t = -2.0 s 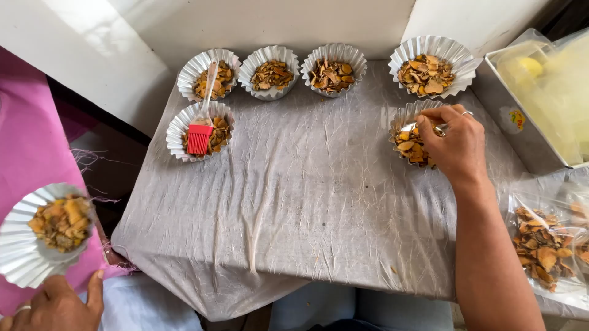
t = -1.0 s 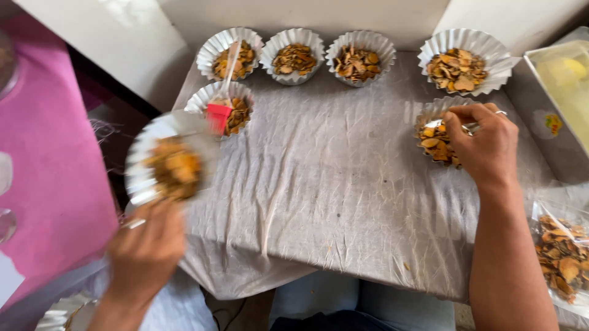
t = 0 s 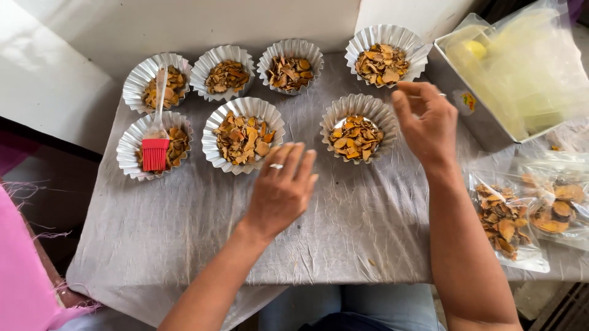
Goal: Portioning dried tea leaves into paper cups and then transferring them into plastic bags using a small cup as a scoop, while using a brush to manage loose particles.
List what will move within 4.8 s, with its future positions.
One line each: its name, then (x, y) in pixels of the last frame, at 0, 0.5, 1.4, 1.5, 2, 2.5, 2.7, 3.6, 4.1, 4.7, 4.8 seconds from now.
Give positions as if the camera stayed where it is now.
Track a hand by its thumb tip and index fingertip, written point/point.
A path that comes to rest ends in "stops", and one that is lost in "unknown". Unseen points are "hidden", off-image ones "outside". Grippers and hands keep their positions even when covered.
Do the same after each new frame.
small fluted metal cup: (358, 129) (333, 122) (323, 151) stops
clear plastic zip bag: hidden (530, 52) (361, 133) (368, 138) (358, 132) (378, 126) (381, 119) (363, 130) (368, 134) stops
portion of dried orange-brown slices: (356, 138) (336, 130) (318, 128) (318, 128) (318, 128) (318, 128) (318, 128) (328, 148) (320, 144) (319, 138) (318, 137)
left hand: (314, 172)/(315, 152) (333, 157)/(325, 147) (332, 141)/(319, 109) (334, 143)/(321, 112) (356, 166)/(347, 144) (327, 141)/(322, 119) (343, 172)/(336, 156) (319, 163)/(323, 138) (322, 159)/(325, 135) (326, 155)/(321, 130) (328, 152)/(320, 128)
right hand: (393, 97)/(399, 87) (515, 75)/(514, 76) (364, 152)/(368, 91) (331, 183)/(354, 96) (332, 165)/(345, 105) (358, 151)/(374, 94) (362, 146)/(375, 90) (346, 164)/(353, 105) (348, 171)/(352, 109) (343, 173)/(347, 110) (342, 173)/(346, 111)

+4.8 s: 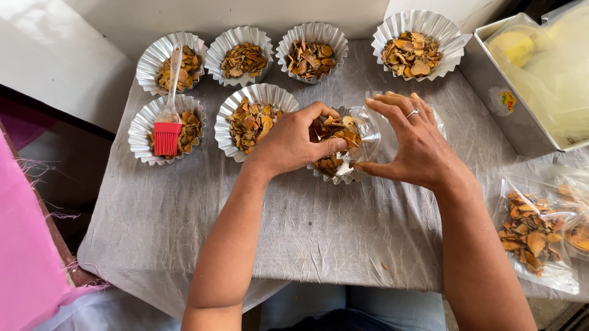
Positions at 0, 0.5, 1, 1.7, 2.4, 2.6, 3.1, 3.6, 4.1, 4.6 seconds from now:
clear plastic zip bag: (385, 131) (381, 132) (380, 130) (378, 128) (382, 124) (379, 127) (383, 122) (380, 124) (374, 129) (373, 128)
portion of dried orange-brown slices: (339, 132) (349, 137) (360, 130) (364, 131) (385, 139) (390, 140) (395, 135) (391, 138) (386, 139) (382, 136)
left hand: (345, 147)/(338, 120) (346, 137)/(352, 115) (351, 124)/(370, 90) (347, 124)/(350, 117) (362, 123)/(357, 114) (377, 139)/(382, 136) (329, 171)/(344, 140) (338, 143)/(343, 132) (342, 133)/(346, 119) (338, 129)/(346, 97)
right hand: (358, 170)/(368, 103) (357, 167)/(370, 99) (357, 163)/(376, 97) (355, 163)/(378, 93) (355, 151)/(384, 87) (356, 157)/(376, 99) (360, 151)/(383, 91) (356, 156)/(377, 91) (355, 166)/(369, 98) (352, 163)/(369, 96)

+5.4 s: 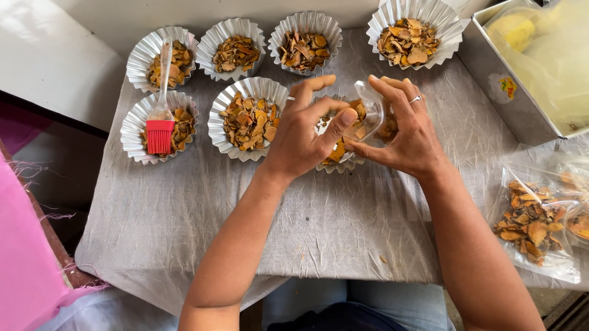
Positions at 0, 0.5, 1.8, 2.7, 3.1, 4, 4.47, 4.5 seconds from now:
clear plastic zip bag: (374, 115) (372, 114) (378, 111) (370, 116) (363, 122) (378, 114) (374, 115) (373, 115)
portion of dried orange-brown slices: (386, 125) (384, 129) (388, 122) (379, 128) (372, 133) (378, 122) (385, 126) (385, 125)
left hand: (353, 119)/(346, 114) (368, 138)/(373, 139) (339, 154)/(341, 138) (336, 117)/(336, 105) (333, 116)/(335, 111) (367, 138)/(354, 113) (372, 146)/(376, 131) (372, 145)/(376, 133)
right hand: (348, 147)/(371, 77) (347, 149)/(369, 80) (357, 139)/(381, 74) (350, 151)/(369, 79) (344, 156)/(356, 88) (352, 141)/(385, 76) (351, 141)/(379, 79) (353, 140)/(380, 78)

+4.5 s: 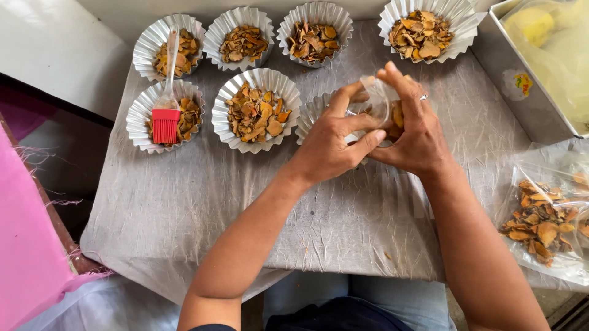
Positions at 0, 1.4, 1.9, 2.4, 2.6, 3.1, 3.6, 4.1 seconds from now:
clear plastic zip bag: (384, 109) (404, 97) (396, 101) (412, 95) (404, 97) (397, 99) (393, 103) (388, 107)
portion of dried orange-brown slices: (396, 119) (413, 104) (403, 111) (421, 103) (412, 108) (408, 110) (411, 115) (404, 118)
left hand: (381, 139)/(386, 126) (354, 160)/(351, 136) (318, 164)/(343, 132) (356, 148)/(347, 134) (329, 144)/(339, 127) (325, 145)/(339, 126) (332, 144)/(343, 138) (341, 120)/(344, 118)
right hand: (362, 133)/(393, 69) (370, 133)/(417, 58) (363, 139)/(405, 65) (375, 133)/(427, 52) (369, 137)/(416, 58) (367, 138)/(407, 61) (364, 139)/(401, 68) (365, 149)/(391, 73)

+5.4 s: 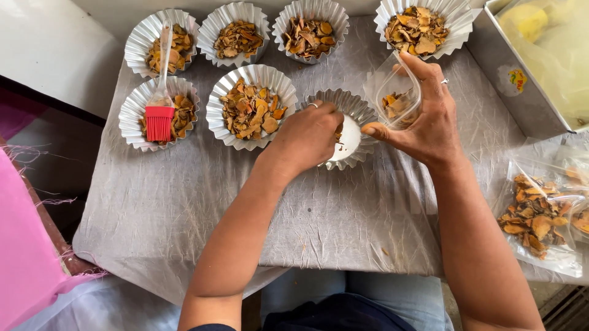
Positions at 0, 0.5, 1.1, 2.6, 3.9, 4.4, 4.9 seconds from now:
left hand: (327, 132)/(336, 128) (323, 148)/(330, 154) (314, 126)/(333, 113) (328, 140)/(341, 131) (385, 100)/(402, 79) (325, 132)/(346, 128) (334, 145)/(336, 131)
right hand: (366, 132)/(403, 57) (362, 135)/(397, 60) (362, 136)/(396, 60) (361, 141)/(392, 64) (364, 137)/(392, 62) (364, 139)/(397, 58) (364, 138)/(397, 60)

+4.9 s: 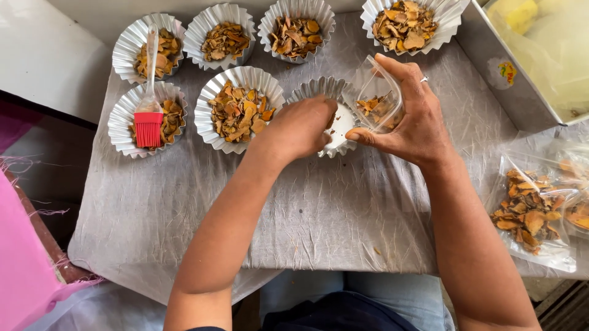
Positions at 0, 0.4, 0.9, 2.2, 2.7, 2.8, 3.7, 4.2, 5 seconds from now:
clear plastic zip bag: (375, 97) (375, 97) (374, 99) (373, 101) (377, 100) (374, 100) (362, 139) (334, 149) (326, 155)
portion of dried orange-brown slices: (375, 109) (374, 108) (374, 110) (371, 108) (377, 105) (372, 107) (356, 149) (333, 159) (327, 159)
left hand: (323, 145)/(325, 131) (325, 107)/(331, 100) (330, 129)/(333, 132) (358, 84)/(357, 91) (367, 93)/(367, 86) (359, 87)/(361, 86) (357, 132)/(348, 125) (344, 119)/(340, 115) (323, 100)/(321, 112)
right hand: (349, 139)/(379, 59) (350, 139)/(380, 57) (348, 138)/(378, 59) (346, 138)/(373, 61) (348, 139)/(380, 56) (347, 138)/(380, 57) (390, 119)/(372, 105) (342, 112)/(341, 106) (359, 101)/(346, 104)

